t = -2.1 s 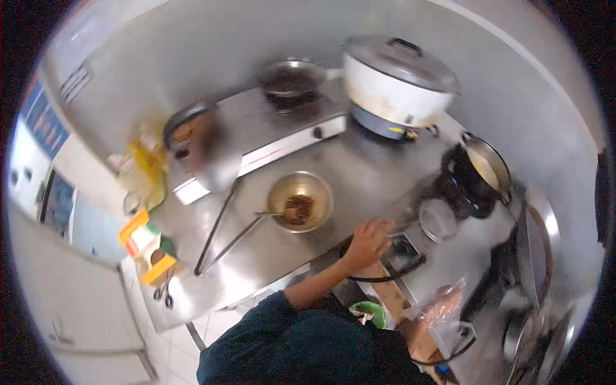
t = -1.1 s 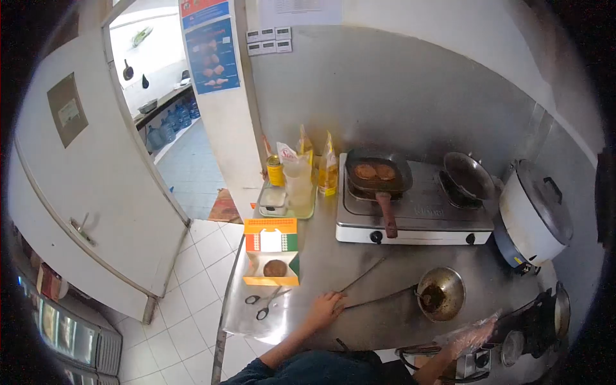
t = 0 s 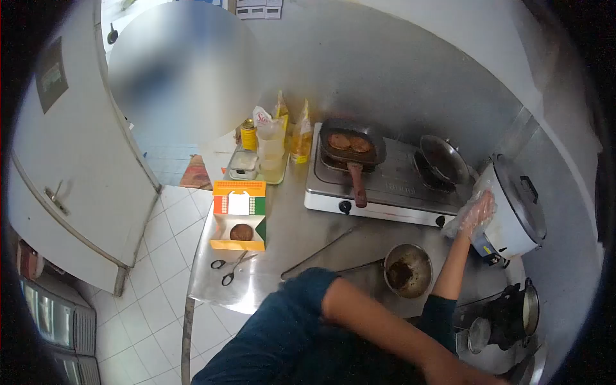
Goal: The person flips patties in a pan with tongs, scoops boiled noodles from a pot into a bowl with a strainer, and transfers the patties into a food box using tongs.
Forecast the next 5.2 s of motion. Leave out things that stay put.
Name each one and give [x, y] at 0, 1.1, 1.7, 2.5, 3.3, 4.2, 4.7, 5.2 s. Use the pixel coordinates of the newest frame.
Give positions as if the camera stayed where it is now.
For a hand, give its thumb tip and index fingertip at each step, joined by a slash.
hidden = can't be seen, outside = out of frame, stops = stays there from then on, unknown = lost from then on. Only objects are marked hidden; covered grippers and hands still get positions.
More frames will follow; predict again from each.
long metal tongs: [327, 258] [327, 258] [327, 258] [327, 258] [301, 256] [305, 165] [335, 150] [338, 153]
left hand: outside [322, 276]/[317, 254] [312, 276]/[307, 255] [314, 277]/[306, 257] [270, 283]/[264, 271] [295, 214]/[282, 198] [319, 162]/[319, 150] [320, 165]/[322, 152]
right hand: [485, 194]/[486, 190] [438, 252]/[440, 249] [442, 259]/[445, 255] [451, 289]/[453, 286] [449, 288]/[454, 284] [453, 290]/[449, 291] [453, 309]/[456, 310] [462, 313]/[459, 311]

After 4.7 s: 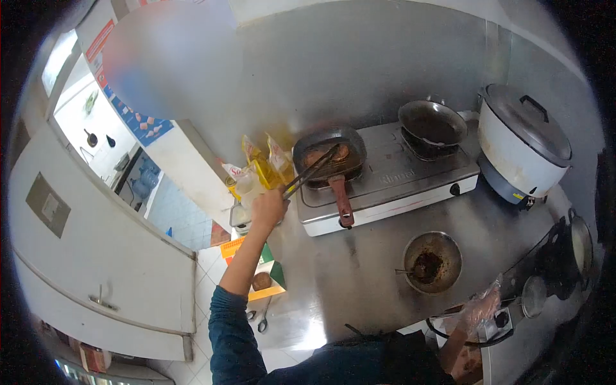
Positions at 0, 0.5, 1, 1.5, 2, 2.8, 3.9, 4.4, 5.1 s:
long metal tongs: [304, 177] [309, 179] [287, 182] [293, 176] [294, 176] [283, 173] [294, 168] [296, 167] [280, 175]
round brown patty: [340, 152] [339, 151] [338, 151] [338, 151] [338, 151] [338, 151] [337, 139] [335, 136] [340, 153]
left hand: [287, 202]/[282, 190] [289, 204]/[286, 191] [270, 208]/[264, 196] [272, 204]/[268, 189] [273, 185]/[281, 172] [267, 186]/[268, 173] [275, 188]/[271, 178] [274, 192]/[273, 183] [256, 190]/[260, 174]
right hand: [489, 292]/[495, 290] [498, 298]/[497, 293] [490, 292]/[493, 288] [484, 293]/[488, 289] [479, 304]/[491, 293] [492, 293]/[492, 288] [490, 300]/[494, 297] [489, 300]/[489, 299] [481, 299]/[490, 293]

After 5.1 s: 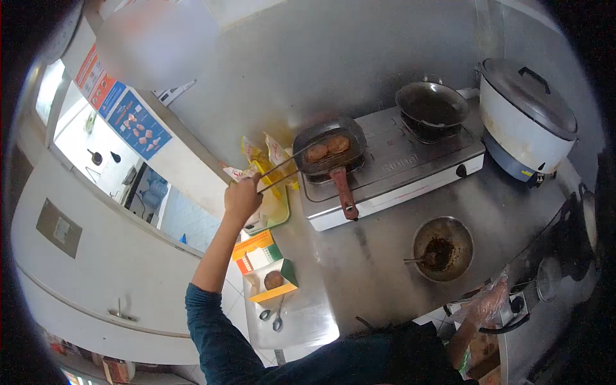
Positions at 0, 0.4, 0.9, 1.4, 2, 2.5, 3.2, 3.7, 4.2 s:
long metal tongs: [278, 174] [275, 176] [278, 178] [297, 229] [371, 242] [353, 256] [374, 274] stops
left hand: [255, 192]/[257, 176] [252, 200]/[252, 185] [266, 221]/[257, 208] [293, 282]/[299, 266] [338, 283]/[341, 280] [328, 292]/[324, 280] [342, 297]/[336, 275] [351, 332]/[354, 313] [335, 361]/[337, 343]
right hand: [495, 286]/[503, 279] [492, 283]/[501, 276] [495, 279]/[501, 274] [477, 289]/[484, 281] [451, 294]/[441, 300] [409, 326]/[399, 327] [401, 366]/[395, 367] outside outside

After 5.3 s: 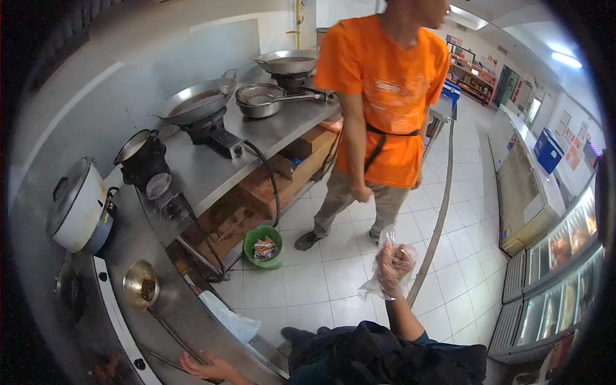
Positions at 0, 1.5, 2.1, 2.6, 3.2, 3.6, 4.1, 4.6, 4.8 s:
left hand: [200, 351]/[186, 355] [207, 333]/[191, 334] [203, 349]/[189, 352] [207, 384]/outside outside outside outside outside outside
right hand: [385, 247]/[383, 254] [376, 236]/[389, 237] [338, 230]/[343, 229] [222, 273]/[229, 267] [164, 296]/[167, 289] [132, 276]/[134, 271] [115, 273]/[118, 268] [127, 282]/[124, 277] [129, 284]/[126, 280]

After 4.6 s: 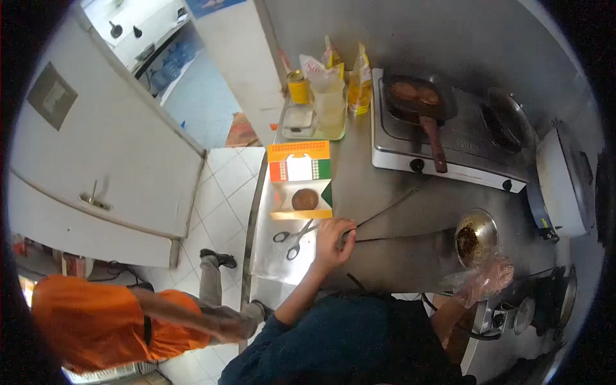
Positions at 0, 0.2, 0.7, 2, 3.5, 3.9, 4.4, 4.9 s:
long metal tongs: [393, 223] [393, 223] [393, 223] [393, 223] [373, 97] [393, 95] [405, 105] [405, 114]
left hand: [352, 231]/[351, 225] [353, 239]/[353, 234] [277, 196]/[266, 188] [379, 234]/[379, 200] [348, 129]/[341, 106] [382, 96]/[386, 88] [394, 108]/[397, 100] [395, 121]/[396, 114]
right hand: [494, 265]/[500, 263] [491, 265]/[496, 261] [477, 257]/[484, 247] [447, 304]/[448, 305] [471, 282]/[469, 283] [490, 278]/[489, 283] [504, 266]/[504, 267] [497, 252]/[503, 250]

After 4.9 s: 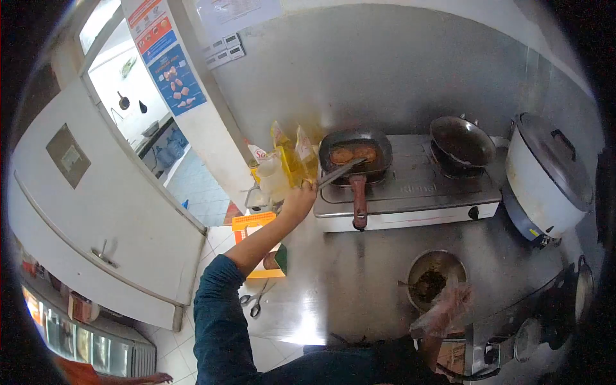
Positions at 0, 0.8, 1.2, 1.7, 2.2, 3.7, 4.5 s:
long metal tongs: [325, 180] [303, 179] [298, 173] [299, 170] [300, 163] [322, 174] [332, 173]
round brown patty: [342, 155] [342, 156] [342, 156] [340, 155] [340, 142] [349, 157] [349, 157]
left hand: [306, 191]/[308, 184] [290, 190]/[294, 178] [280, 185]/[287, 171] [286, 176]/[289, 169] [278, 185]/[278, 179] [300, 187]/[307, 171] [320, 201]/[315, 198]
right hand: [454, 289]/[464, 284] [451, 290]/[455, 287] [448, 289]/[448, 286] [437, 285]/[438, 284] [432, 281]/[435, 281] [431, 279]/[437, 277] [435, 293]/[440, 293]

